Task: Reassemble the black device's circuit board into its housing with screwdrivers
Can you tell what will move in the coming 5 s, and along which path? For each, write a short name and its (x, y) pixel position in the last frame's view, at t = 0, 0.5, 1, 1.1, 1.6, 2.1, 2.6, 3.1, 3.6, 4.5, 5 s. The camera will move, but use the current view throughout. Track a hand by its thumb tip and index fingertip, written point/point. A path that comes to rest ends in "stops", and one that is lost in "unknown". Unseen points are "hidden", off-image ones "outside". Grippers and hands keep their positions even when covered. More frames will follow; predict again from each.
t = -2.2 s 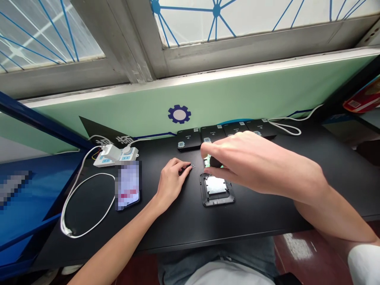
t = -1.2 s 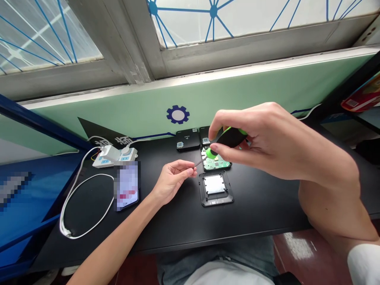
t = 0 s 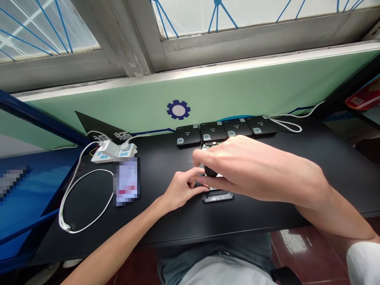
black device cover with metal plate and label: (217, 195) (217, 196) (210, 194) (210, 193) (209, 190) (214, 190) (216, 190) (216, 188) (214, 191) stops
left hand: (209, 188)/(205, 181) (207, 189)/(204, 179) (212, 196)/(215, 175) (212, 194)/(215, 175) (211, 192)/(212, 177) (211, 192)/(209, 178) (210, 197)/(207, 175) (211, 197)/(206, 179) (211, 199)/(208, 176) (211, 194)/(212, 174) (212, 195)/(211, 175)
right hand: (204, 174)/(214, 175) (203, 173)/(216, 177) (205, 178)/(218, 182) (201, 178)/(216, 181) (204, 179)/(211, 180) (205, 170)/(218, 173) (203, 168)/(217, 171) (203, 168)/(218, 172) (206, 166)/(214, 171) (195, 178)/(216, 181) (192, 173)/(215, 176)

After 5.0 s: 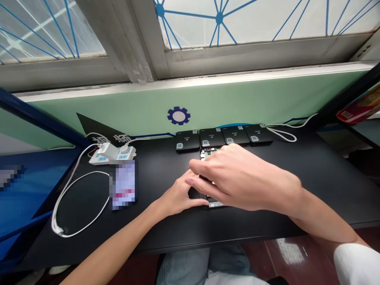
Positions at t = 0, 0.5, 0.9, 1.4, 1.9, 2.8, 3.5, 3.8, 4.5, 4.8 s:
large black and lime-green screwdriver: hidden (204, 177) (206, 180) (210, 178) (210, 176) (213, 177) (212, 170) (211, 178) (212, 179) (214, 179)
black device cover with metal plate and label: (211, 199) (208, 190) (208, 192) (214, 195) (214, 195) (213, 191) stops
left hand: (209, 201)/(209, 181) (208, 202)/(208, 183) (208, 201)/(209, 181) (204, 216)/(205, 208) (221, 249)/(215, 231) (207, 196)/(203, 180) (210, 194)/(199, 193) (208, 191)/(205, 187) (201, 186)/(205, 178) (198, 183)/(193, 187)
right hand: (191, 180)/(212, 183) (197, 182)/(210, 184) (202, 183)/(214, 184) (205, 180)/(217, 183) (208, 178)/(216, 180) (217, 183)/(218, 183) (202, 178)/(221, 180) (208, 183)/(224, 187) (213, 182)/(227, 183) (216, 180)/(228, 182)

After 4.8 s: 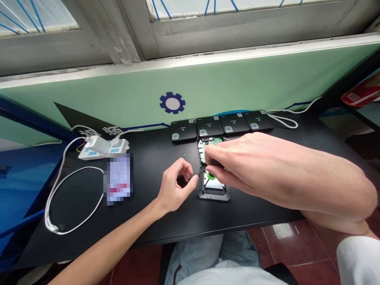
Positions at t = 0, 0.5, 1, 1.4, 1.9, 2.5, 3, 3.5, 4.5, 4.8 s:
large black and lime-green screwdriver: (213, 170) (213, 171) (213, 171) (212, 171) (217, 167) (215, 166) (217, 164) (218, 169) (223, 166) (222, 165)
left hand: (196, 175)/(190, 179) (216, 220)/(209, 218) (214, 215)/(206, 217) (210, 195)/(207, 176) (209, 198)/(210, 175) (211, 198)/(209, 175) stops
right hand: (215, 172)/(229, 173) (214, 170)/(230, 174) (214, 171)/(230, 174) (221, 177)/(235, 181) (215, 175)/(225, 173) (207, 173)/(225, 172) (234, 168)/(229, 169) (206, 176)/(235, 175) (212, 174)/(240, 175) (211, 171)/(240, 174)

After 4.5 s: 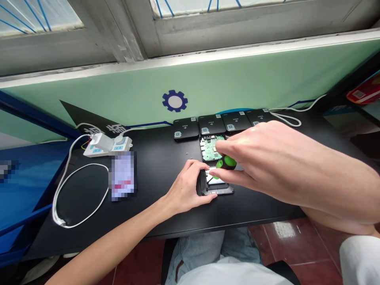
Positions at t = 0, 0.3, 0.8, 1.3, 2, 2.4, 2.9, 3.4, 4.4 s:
large black and lime-green screwdriver: (226, 162) (224, 161) (236, 153) (269, 152) (280, 152) (280, 147) stops
black device cover with metal plate and label: (217, 180) (216, 180) (215, 179) (211, 179) (211, 181) (210, 179) (207, 171) stops
left hand: (214, 194)/(210, 174) (214, 194)/(209, 173) (213, 194)/(210, 172) (213, 195)/(210, 172) (209, 186)/(209, 172) (207, 184)/(202, 173) (205, 180)/(198, 169) (195, 158)/(197, 152) (209, 182)/(208, 162)
right hand: (214, 170)/(242, 171) (213, 167)/(242, 170) (238, 152)/(241, 150) unknown

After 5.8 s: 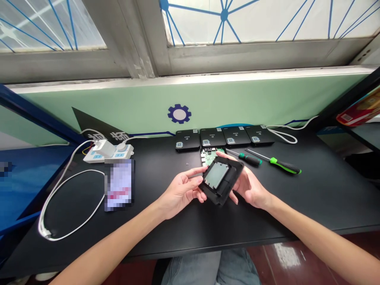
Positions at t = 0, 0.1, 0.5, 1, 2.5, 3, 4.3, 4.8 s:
black device cover with metal plate and label: (221, 179) (216, 171) (227, 187) (256, 157) (231, 172) (222, 189) (214, 191) (212, 190)
black housing with green circuit board: (211, 156) (211, 156) (211, 156) (211, 156) (217, 192) (205, 190) (210, 195) (210, 195)
left hand: (205, 179)/(209, 169) (205, 179)/(208, 169) (211, 187)/(215, 177) (206, 187)/(214, 173) (210, 216)/(208, 164) (209, 213)/(207, 162) (210, 193)/(206, 163) (206, 179)/(208, 169)
right hand: (243, 200)/(217, 155) (231, 215)/(220, 151) (216, 214)/(229, 155) (270, 159)/(242, 141) (245, 189)/(222, 161) (226, 207)/(212, 179) (218, 210)/(207, 181) (214, 203)/(208, 173)

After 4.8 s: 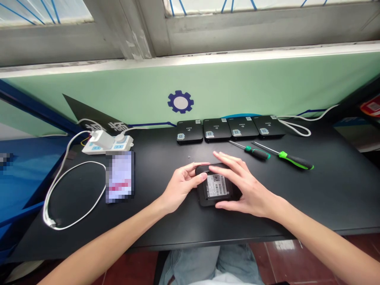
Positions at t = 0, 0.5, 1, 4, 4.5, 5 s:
black device cover with metal plate and label: (216, 186) (218, 185) (226, 200) (221, 188) stops
black housing with green circuit board: (214, 195) (218, 195) (226, 208) (222, 200) stops
left hand: (209, 174)/(211, 163) (208, 175)/(211, 165) (216, 185)/(221, 179) (208, 172)/(211, 169) stops
right hand: (217, 200)/(212, 168) (228, 169)/(219, 174) (225, 175)/(217, 179) unknown

